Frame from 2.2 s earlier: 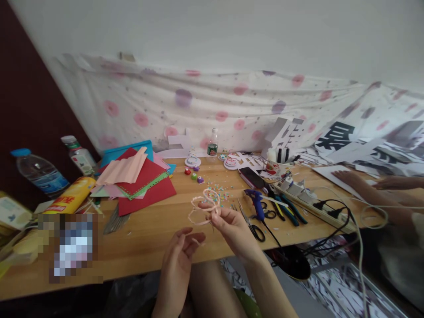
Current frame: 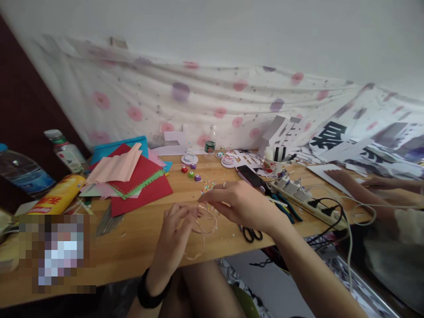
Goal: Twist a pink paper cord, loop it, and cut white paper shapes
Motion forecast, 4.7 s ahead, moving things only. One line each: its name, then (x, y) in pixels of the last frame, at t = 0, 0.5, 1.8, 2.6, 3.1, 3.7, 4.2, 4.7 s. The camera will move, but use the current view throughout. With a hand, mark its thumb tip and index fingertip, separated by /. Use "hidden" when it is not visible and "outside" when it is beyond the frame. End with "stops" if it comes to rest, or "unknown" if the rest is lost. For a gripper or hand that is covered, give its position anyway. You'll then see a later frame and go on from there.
twisted pink paper cord: (203, 224) (206, 217) (202, 225) (197, 229) (197, 217) (197, 214) stops
left hand: (194, 209)/(201, 216) (203, 214)/(206, 218) (193, 217)/(194, 236) (189, 212)/(194, 222) (184, 204)/(183, 222) (191, 211)/(194, 220) (191, 218)/(185, 198) unknown
right hand: (211, 201)/(200, 204) (218, 204)/(212, 208) (205, 218)/(199, 209) (200, 222)/(193, 220) (207, 205)/(203, 203) (206, 205)/(219, 208) (209, 206)/(217, 207) (204, 208)/(201, 203)

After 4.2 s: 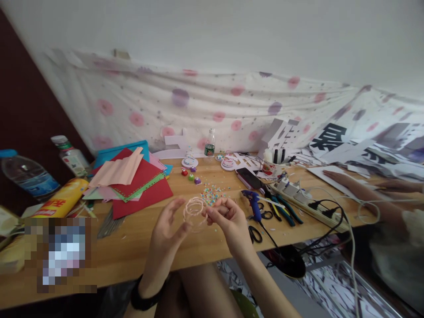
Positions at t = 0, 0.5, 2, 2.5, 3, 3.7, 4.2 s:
twisted pink paper cord: (195, 213) (193, 213) (177, 234) (166, 226) (176, 222) (170, 227) (171, 227)
right hand: (206, 207)/(215, 208) (202, 209)/(199, 205) (201, 215)/(198, 214) (195, 221)/(200, 217) (193, 229)/(198, 218) (195, 232)/(193, 240) (193, 232)/(191, 238)

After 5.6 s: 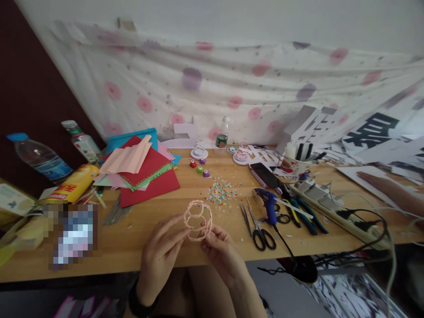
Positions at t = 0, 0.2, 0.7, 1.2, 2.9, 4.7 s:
twisted pink paper cord: (197, 220) (193, 222) (184, 220) (184, 234) (174, 251) (175, 239)
left hand: (179, 234)/(191, 230) (172, 232)/(186, 229) (184, 230)/(180, 215) (195, 228)/(194, 222) (179, 240)/(178, 245) (179, 245)/(174, 241)
right hand: (205, 235)/(203, 225) (207, 237)/(204, 227) (209, 237)/(205, 226) (205, 249)/(203, 234) (210, 249)/(209, 236) (212, 224)/(204, 228)

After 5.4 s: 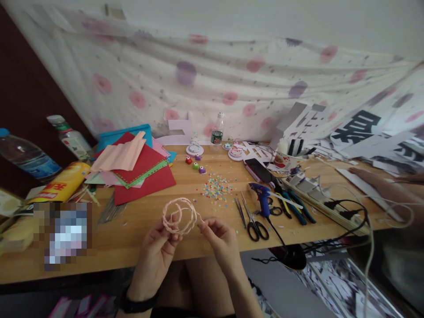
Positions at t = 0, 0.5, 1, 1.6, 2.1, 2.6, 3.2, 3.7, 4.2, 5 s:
twisted pink paper cord: (180, 216) (186, 223) (185, 212) (179, 208) (191, 202) (197, 199) (194, 201) (189, 206) (187, 200) (175, 171)
left hand: (174, 229)/(169, 225) (178, 229)/(177, 226) (185, 229)/(186, 225) (171, 229)/(177, 229) (77, 237)/(60, 231) unknown
right hand: (200, 224)/(200, 230) (198, 226)/(201, 216) (201, 226)/(207, 221) (187, 237)/(194, 237) (201, 233)/(202, 235) (209, 234)/(209, 238) (209, 237)/(207, 238) (212, 229)/(212, 231) (205, 218)/(204, 219) (207, 175)/(195, 169)

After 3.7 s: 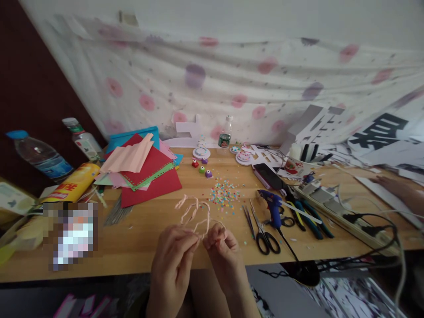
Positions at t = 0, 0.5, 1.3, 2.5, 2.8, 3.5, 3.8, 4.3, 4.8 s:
twisted pink paper cord: (195, 215) (194, 207) (182, 177) hidden hidden (190, 230) (157, 230) (142, 222) (159, 180)
left hand: (191, 244)/(201, 241) (193, 233)/(201, 231) (178, 193)/(185, 190) unknown
right hand: (220, 241)/(219, 243) (213, 228)/(210, 228) (216, 182)/(202, 175) (223, 198)/(208, 194) (224, 213)/(211, 209) (221, 231)/(199, 229) (214, 273)/(196, 260) (214, 288)/(198, 266) (230, 245)/(214, 235)

